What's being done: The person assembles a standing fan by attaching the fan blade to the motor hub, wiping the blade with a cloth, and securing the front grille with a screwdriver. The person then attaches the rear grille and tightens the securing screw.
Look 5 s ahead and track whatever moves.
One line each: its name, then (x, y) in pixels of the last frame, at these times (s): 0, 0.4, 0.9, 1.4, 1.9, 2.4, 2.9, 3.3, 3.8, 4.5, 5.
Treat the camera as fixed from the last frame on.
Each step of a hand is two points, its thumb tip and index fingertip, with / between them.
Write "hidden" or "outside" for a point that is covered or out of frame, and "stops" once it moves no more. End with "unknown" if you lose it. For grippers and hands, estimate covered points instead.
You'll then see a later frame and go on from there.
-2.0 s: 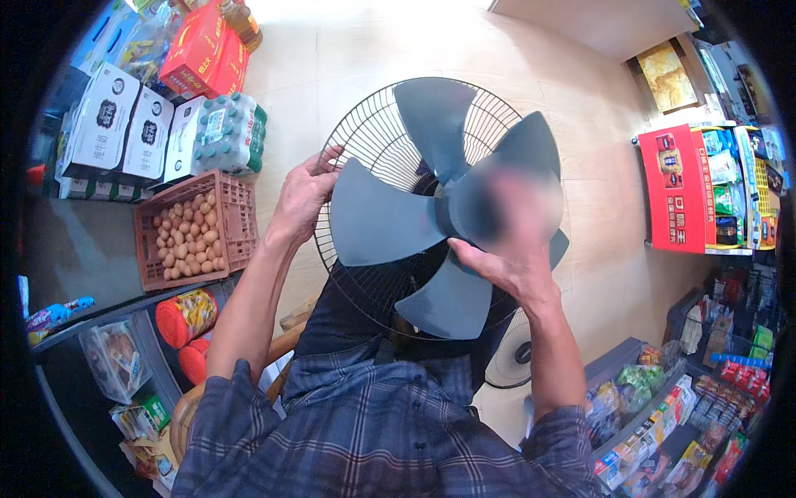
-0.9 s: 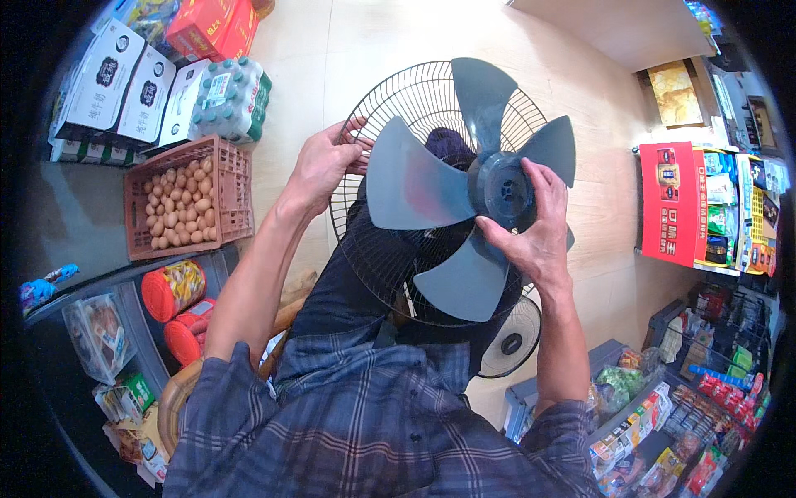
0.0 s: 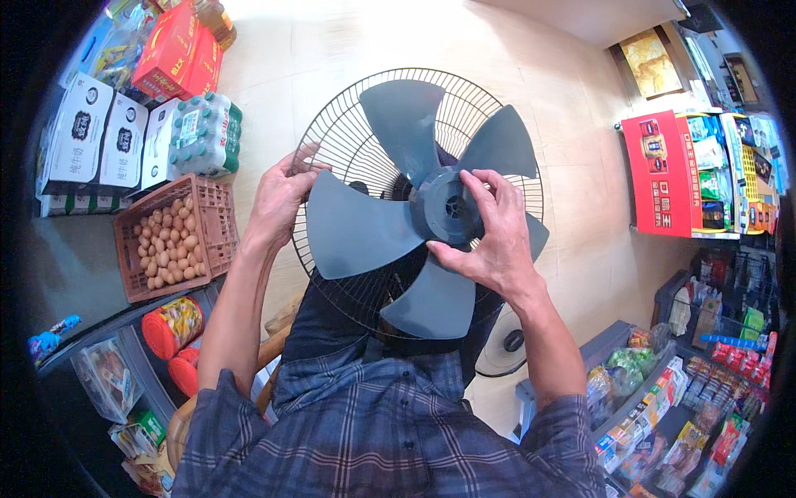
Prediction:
gray five-blade fan propeller: (450, 208) (436, 213) (456, 203) (443, 209) (478, 195) (463, 202) (466, 192) (449, 195) (441, 197) (432, 200) (377, 183)
standing fan body with black rear wire grille: (418, 202) (417, 206) (416, 203) (416, 199) (404, 211) (404, 210) (409, 212) (411, 210) (415, 210) (414, 210) (389, 208)
left hand: (320, 174)/(318, 151) (318, 175)/(314, 152) (315, 175)/(313, 154) (319, 170)/(316, 150) (316, 176)/(322, 152) (317, 174)/(323, 151) (326, 168)/(332, 148) (321, 157)/(329, 157) (311, 173)/(314, 159) (311, 173)/(316, 157) (282, 173)/(282, 159)
right hand: (441, 249)/(463, 176) (430, 254)/(449, 182) (447, 241)/(478, 173) (437, 248)/(461, 180) (470, 231)/(499, 164) (454, 237)/(481, 172) (456, 225)/(484, 165) (436, 233)/(469, 171) (439, 241)/(455, 170) (417, 230)/(436, 159) (537, 301)/(535, 298)

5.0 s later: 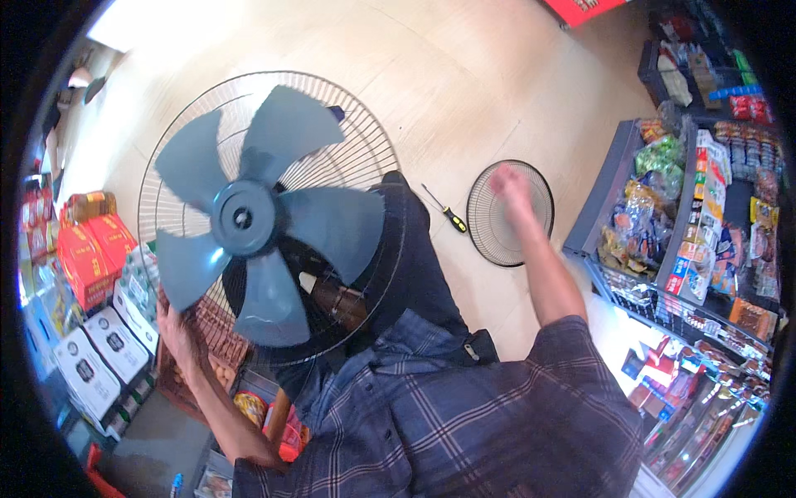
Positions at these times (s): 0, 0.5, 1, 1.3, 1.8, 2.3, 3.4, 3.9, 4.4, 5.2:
gray five-blade fan propeller: (244, 218) (174, 301) (145, 329) (157, 332) (171, 370) (202, 335) (248, 344) (322, 274) (311, 245) (300, 302)
standing fan body with black rear wire grille: (271, 224) (228, 274) (201, 309) (212, 305) (234, 324) (250, 287) (278, 286) (311, 245) (307, 238) (304, 298)
round dark blade locking cap: hidden (358, 213) (358, 213) (358, 213) (354, 217) (389, 162) hidden (474, 170) (612, 314) (453, 374)
purple cloth: (301, 130) (301, 130) (301, 130) (301, 130) (301, 130) (301, 130) (319, 153) (452, 145) (562, 253) (418, 355)
left hand: (174, 292)/(172, 278) (156, 315)/(159, 309) (141, 333)/(146, 326) (144, 329)/(144, 321) (144, 349)/(144, 342) (155, 340)/(155, 328) (159, 320)/(161, 316) (221, 330)/(210, 310) (236, 350)/(220, 335) (399, 336)/(420, 303)
right hand: (498, 171)/(495, 168) (465, 219)/(473, 220) (478, 215)/(495, 202) (415, 206)/(413, 199) (363, 226)/(348, 212) (401, 155)/(385, 156) (347, 169)/(350, 166) (467, 142)/(461, 143) (636, 291)/(632, 249) (505, 340)/(443, 325)

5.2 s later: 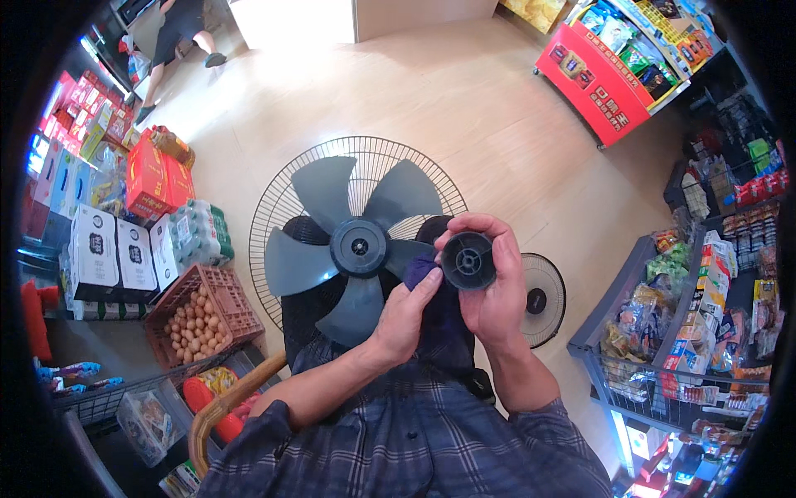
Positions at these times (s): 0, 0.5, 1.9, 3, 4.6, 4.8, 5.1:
round dark blade locking cap: (469, 260) (407, 269) (424, 320) (410, 283) (420, 287) (425, 292) (437, 304)
purple cloth: (435, 305) (401, 307) (438, 315) (475, 274) (490, 272) (429, 286) (457, 293)
left hand: (430, 269)/(448, 263) (424, 314)/(410, 255) (414, 321)/(424, 304) (371, 267)/(409, 264) (401, 276)/(416, 270) (403, 275)/(421, 267) (419, 288)/(437, 277)
right hand: (505, 234)/(469, 220) (415, 280)/(421, 243) (411, 253)/(402, 262) (515, 214)/(477, 217) (520, 235)/(496, 224) (442, 292)/(450, 264) (470, 262)/(469, 257)

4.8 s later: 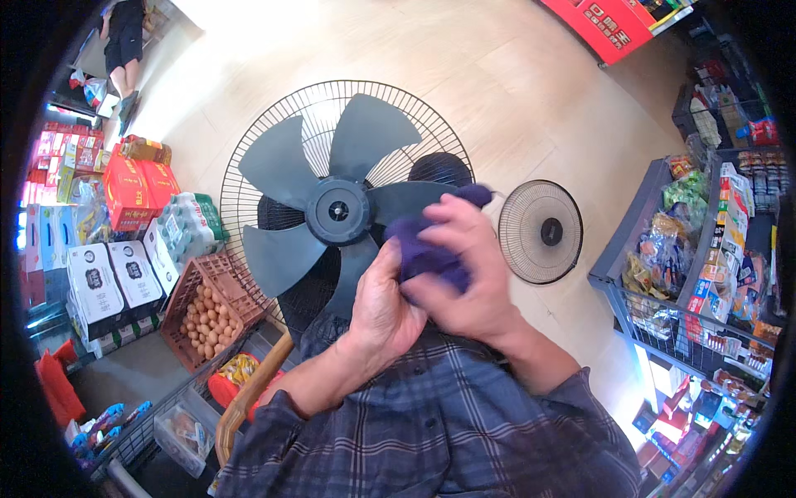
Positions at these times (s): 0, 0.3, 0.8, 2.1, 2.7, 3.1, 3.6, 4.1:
round dark blade locking cap: (423, 259) (438, 274) hidden (352, 208) (345, 211) stops
purple cloth: (429, 245) (466, 247) (457, 272) hidden hidden hidden hidden hidden
left hand: (396, 238)/(417, 224) (416, 255)/(438, 235) (426, 268)/(448, 254) (232, 241)/(214, 230) (243, 233)/(251, 227) (246, 233)/(259, 227) stops
right hand: (444, 259)/(450, 222) (476, 214)/(473, 206) (464, 252)/(466, 235) (369, 227)/(346, 185) (365, 227)/(340, 191) (360, 227)/(338, 190) (361, 227)/(338, 191) (362, 229)/(330, 199)

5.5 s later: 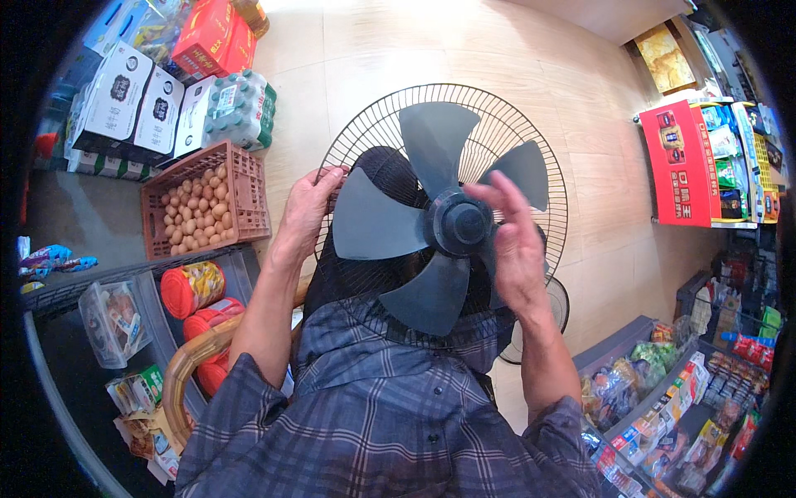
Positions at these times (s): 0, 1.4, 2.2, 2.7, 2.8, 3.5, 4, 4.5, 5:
left hand: (339, 170)/(350, 175) (443, 258)/(439, 194) (448, 254)/(438, 189) (449, 256)/(439, 188) (447, 256)/(438, 187) (442, 248)/(454, 185) stops
right hand: (502, 223)/(493, 180) (453, 247)/(486, 210) (464, 243)/(483, 198) (457, 250)/(472, 209) (458, 245)/(480, 205) (452, 238)/(484, 204) (455, 240)/(472, 201) (448, 238)/(471, 215) (452, 239)/(479, 205)

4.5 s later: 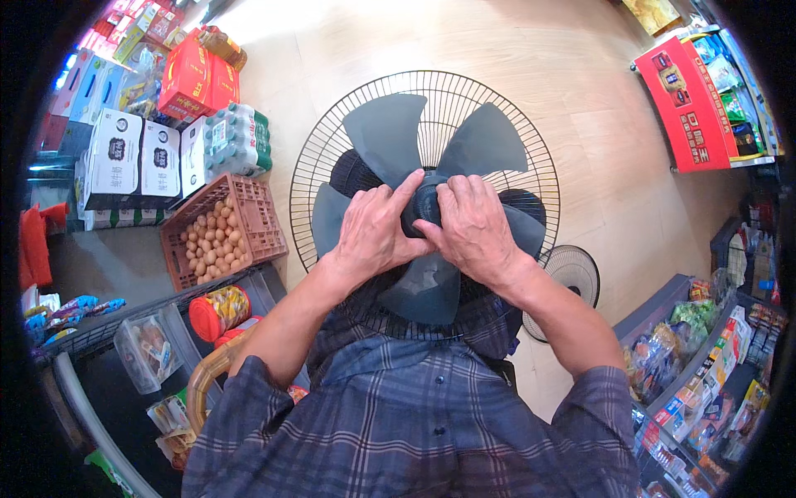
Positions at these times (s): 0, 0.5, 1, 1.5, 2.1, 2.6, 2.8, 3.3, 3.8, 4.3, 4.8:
gray five-blade fan propeller: (429, 205) (429, 204) (428, 204) (432, 202) (429, 204) (429, 209) (431, 204) (417, 202) (410, 201) (362, 197) (368, 196)
standing fan body with black rear wire grille: (424, 204) (424, 204) (424, 204) (424, 204) (424, 204) (424, 204) (424, 204) (430, 204) (425, 200) (389, 196) (388, 197)
round dark blade locking cap: (433, 204) (433, 203) (432, 202) (437, 202) (433, 202) (432, 209) (431, 203) (422, 202) (404, 199) (354, 194) (361, 194)
left hand: (423, 234)/(420, 173) (429, 235)/(419, 171) (429, 239)/(421, 171) (425, 232)/(420, 171) (426, 237)/(418, 172) (435, 242)/(418, 169) (433, 241)/(415, 168) (415, 236)/(404, 167) (401, 243)/(385, 170) (288, 175)/(292, 182) (286, 179)/(295, 190)
right hand: (426, 226)/(444, 198) (427, 226)/(448, 186) (432, 226)/(445, 196) (424, 219)/(454, 191) (430, 223)/(444, 192) (439, 228)/(445, 167) (455, 206)/(482, 162) (414, 228)/(436, 196) (522, 242)/(547, 223) (517, 281)/(514, 280) (483, 307)/(503, 272)

